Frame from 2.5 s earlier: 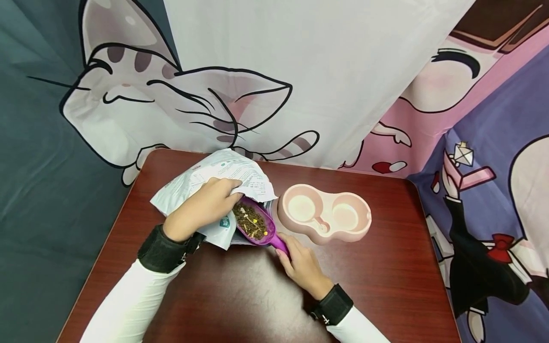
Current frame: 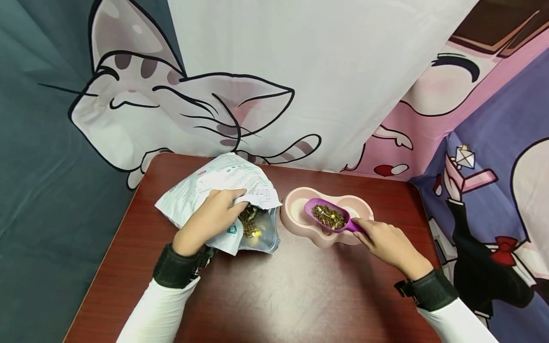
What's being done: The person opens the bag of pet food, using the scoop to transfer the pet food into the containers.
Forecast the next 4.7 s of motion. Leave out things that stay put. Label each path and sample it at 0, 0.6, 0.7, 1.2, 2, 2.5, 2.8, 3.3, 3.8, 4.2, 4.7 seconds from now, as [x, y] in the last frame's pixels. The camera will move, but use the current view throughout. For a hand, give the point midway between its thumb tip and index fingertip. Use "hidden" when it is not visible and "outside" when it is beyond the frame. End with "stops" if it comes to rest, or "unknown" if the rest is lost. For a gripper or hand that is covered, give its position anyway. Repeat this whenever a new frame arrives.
purple plastic scoop: [332, 217] [329, 214] [328, 213] [328, 208] [327, 204] [328, 202] [328, 201] [329, 201] [331, 207] [321, 229] [310, 241]
right hand: [347, 228] [346, 225] [345, 224] [342, 218] [340, 211] [341, 205] [342, 204] [344, 207] [347, 220] [336, 237] [328, 250]

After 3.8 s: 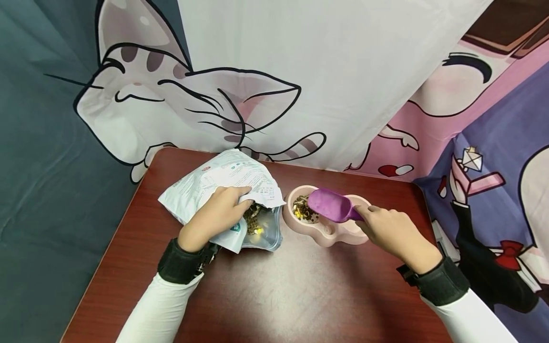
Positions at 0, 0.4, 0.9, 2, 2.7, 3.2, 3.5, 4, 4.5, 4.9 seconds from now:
purple plastic scoop: [335, 207] [324, 228] [313, 240] [284, 239] [272, 233] [265, 227] [262, 224] [262, 225] [267, 230] [267, 230]
right hand: [351, 220] [340, 237] [331, 250] [300, 250] [283, 247] [271, 235] [266, 232] [268, 232] [275, 238] [273, 241]

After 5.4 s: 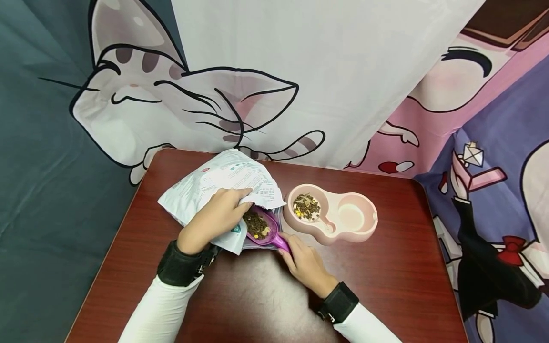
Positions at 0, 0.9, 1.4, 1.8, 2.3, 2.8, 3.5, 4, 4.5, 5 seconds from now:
purple plastic scoop: [264, 230] [287, 237] [315, 234] [335, 220] [355, 214] [372, 217] [377, 217] [376, 213] [379, 209] [381, 205]
right hand: [273, 242] [305, 250] [335, 250] [356, 237] [373, 230] [389, 231] [392, 226] [389, 220] [391, 214] [394, 211]

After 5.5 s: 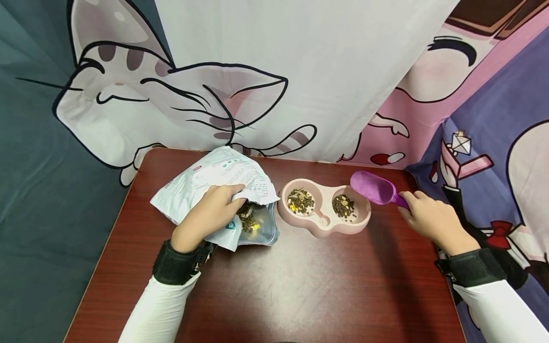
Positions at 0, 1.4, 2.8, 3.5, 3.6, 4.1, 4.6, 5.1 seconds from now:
purple plastic scoop: [379, 191] [387, 207] [385, 218] stops
teal and white pet food bag: [216, 195] [217, 195] [217, 196] [216, 196] [216, 196] [215, 196] [214, 199] [221, 207]
right hand: [394, 203] [381, 228] [366, 231] [366, 235] [367, 236] [379, 233] [346, 219] [284, 211]

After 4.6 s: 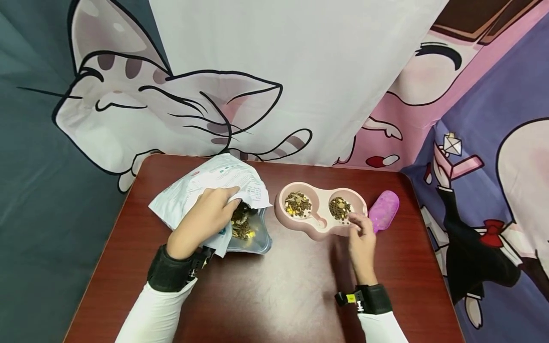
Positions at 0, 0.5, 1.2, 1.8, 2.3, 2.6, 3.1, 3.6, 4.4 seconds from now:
teal and white pet food bag: [211, 202] [218, 209] [220, 210] [219, 211] [219, 211] [218, 210] [226, 228] [224, 237] [263, 234]
left hand: [232, 193] [234, 190] [233, 191] [228, 216] [216, 228] [204, 226] [179, 220] [168, 215] [219, 190]
right hand: [343, 220] [281, 214] [261, 200] [257, 193] [258, 188] [257, 190] [262, 194] [277, 212] [317, 206]

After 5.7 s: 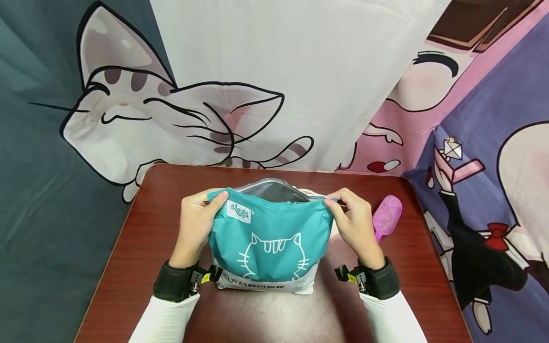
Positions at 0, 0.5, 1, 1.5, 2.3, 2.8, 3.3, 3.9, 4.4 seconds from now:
left hand: [220, 190] [218, 190] [242, 188] [241, 198] [239, 203] [238, 204] [239, 204] [237, 205] [255, 206]
right hand: [318, 200] [322, 201] [321, 204] [323, 203] [314, 209] [305, 211] [297, 207] [295, 210] [294, 211]

